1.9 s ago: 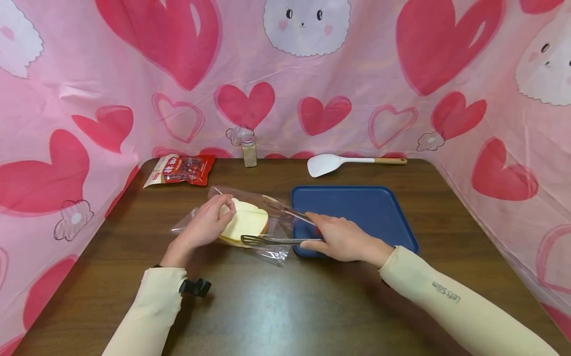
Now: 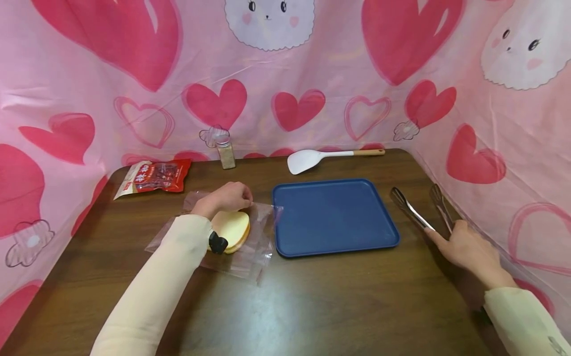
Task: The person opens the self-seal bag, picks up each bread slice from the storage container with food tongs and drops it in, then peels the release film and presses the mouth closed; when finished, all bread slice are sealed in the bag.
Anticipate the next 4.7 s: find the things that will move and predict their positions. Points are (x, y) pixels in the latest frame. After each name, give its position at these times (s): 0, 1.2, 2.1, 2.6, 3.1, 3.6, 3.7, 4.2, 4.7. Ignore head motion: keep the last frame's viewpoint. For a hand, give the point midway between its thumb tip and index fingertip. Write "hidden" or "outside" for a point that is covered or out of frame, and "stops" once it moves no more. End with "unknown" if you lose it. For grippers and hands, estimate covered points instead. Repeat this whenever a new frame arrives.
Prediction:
clear self-seal bag with bread slices: (227, 232) (221, 225) (225, 210) (224, 196) (227, 186) (226, 193) (225, 193) (225, 197) (225, 201)
left hand: (249, 205) (233, 193) (208, 170) (180, 168) (173, 168) (169, 172) (167, 172) (164, 180) (163, 173)
right hand: (449, 234) (409, 216) (248, 226) (258, 189) (263, 169) (259, 168) (260, 166) (261, 169) (257, 173)

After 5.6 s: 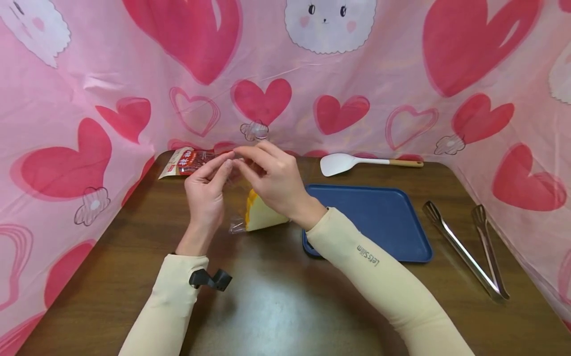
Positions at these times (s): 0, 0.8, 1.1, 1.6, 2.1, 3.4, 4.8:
thin clear release film strip: hidden hidden hidden hidden (247, 174) (296, 141) (385, 147)
left hand: (229, 155) (240, 167) (243, 170) (244, 169) (244, 166) (237, 163) (218, 165)
right hand: (234, 159) (234, 166) (238, 169) (240, 164) (245, 157) (317, 121) (426, 122)

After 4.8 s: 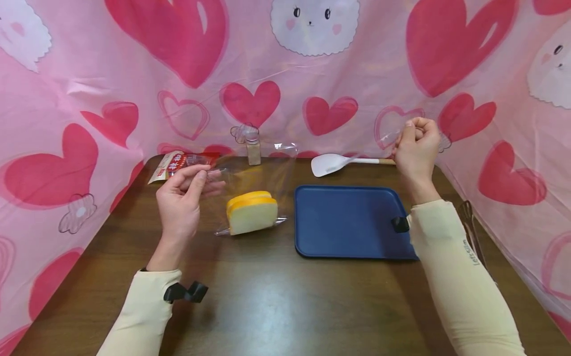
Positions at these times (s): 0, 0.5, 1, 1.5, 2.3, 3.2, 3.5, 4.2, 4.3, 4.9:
thin clear release film strip: (373, 146) (456, 207) (432, 212) (422, 214) hidden hidden hidden hidden hidden hidden
left hand: (207, 168) (210, 167) (213, 168) (213, 168) (214, 168) (205, 163) (199, 161) (199, 163) (198, 162) (192, 162)
right hand: (411, 121) (456, 172) (425, 195) (415, 197) (413, 178) (285, 169) (289, 164) (287, 157) stops

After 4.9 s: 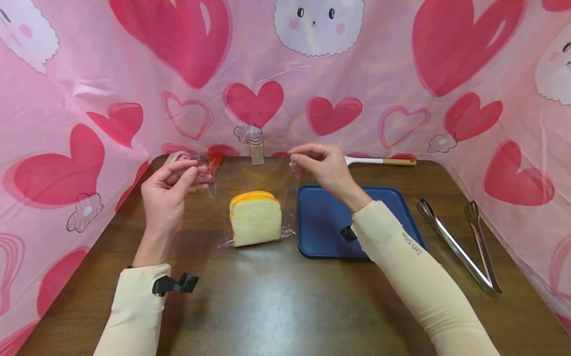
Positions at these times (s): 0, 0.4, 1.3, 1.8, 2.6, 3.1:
right hand: (291, 155) (292, 156) (297, 164) (298, 168) (302, 167) (238, 168)

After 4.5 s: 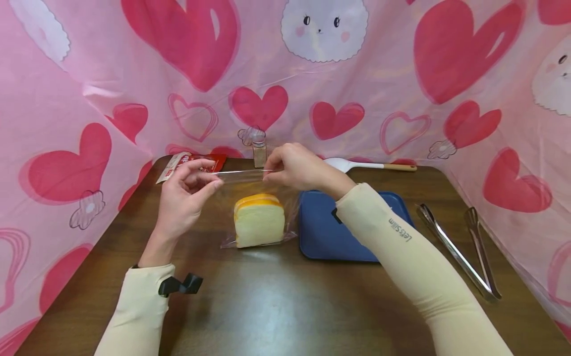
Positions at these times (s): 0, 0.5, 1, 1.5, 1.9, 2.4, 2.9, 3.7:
clear self-seal bag with bread slices: (259, 210) (259, 210) (261, 210) (261, 209) (260, 209) (258, 202) (256, 198) (251, 214)
left hand: (215, 174) (214, 175) (213, 174) (224, 204) (224, 222) (218, 213) (215, 204) (218, 207)
right hand: (263, 180) (288, 179) (298, 174) (299, 171) (298, 192) (296, 214) (294, 212) (286, 228)

